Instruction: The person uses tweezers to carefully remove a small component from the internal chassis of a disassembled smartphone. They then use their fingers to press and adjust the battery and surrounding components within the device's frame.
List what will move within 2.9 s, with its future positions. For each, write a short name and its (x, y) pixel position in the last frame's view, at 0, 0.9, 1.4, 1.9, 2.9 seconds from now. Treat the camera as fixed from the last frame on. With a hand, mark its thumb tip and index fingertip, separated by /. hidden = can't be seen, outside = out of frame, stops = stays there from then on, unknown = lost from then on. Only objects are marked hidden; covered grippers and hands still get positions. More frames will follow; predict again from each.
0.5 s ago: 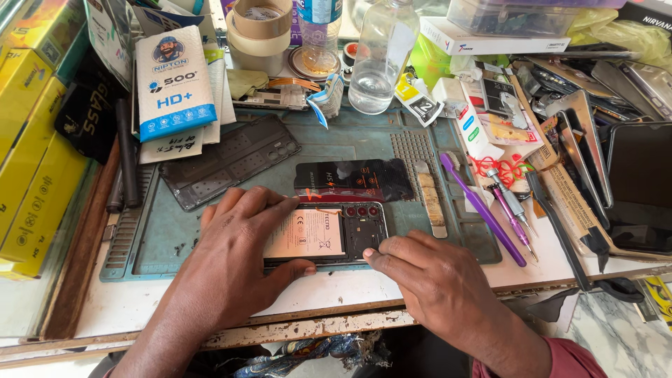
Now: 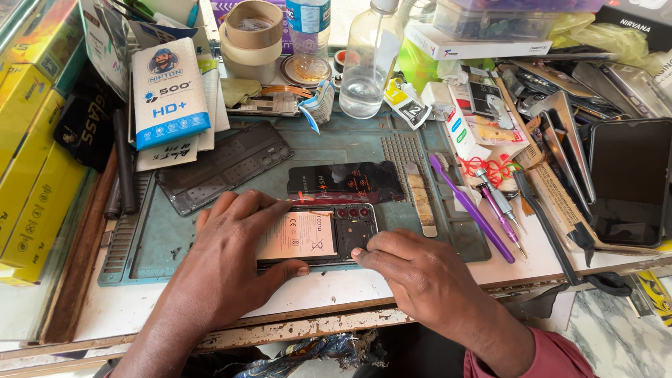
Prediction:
metal tweezers: hidden (355, 258) (366, 253) (369, 256) (368, 242)
left hand: (300, 272)/(288, 200) (344, 284)/(343, 249) (349, 256)/(336, 254) (340, 256)/(334, 248) (201, 241)/(180, 251)
right hand: (383, 267)/(359, 253) (373, 263)/(368, 255) (379, 262)/(380, 249) (379, 262)/(379, 248) (382, 252)/(380, 233)

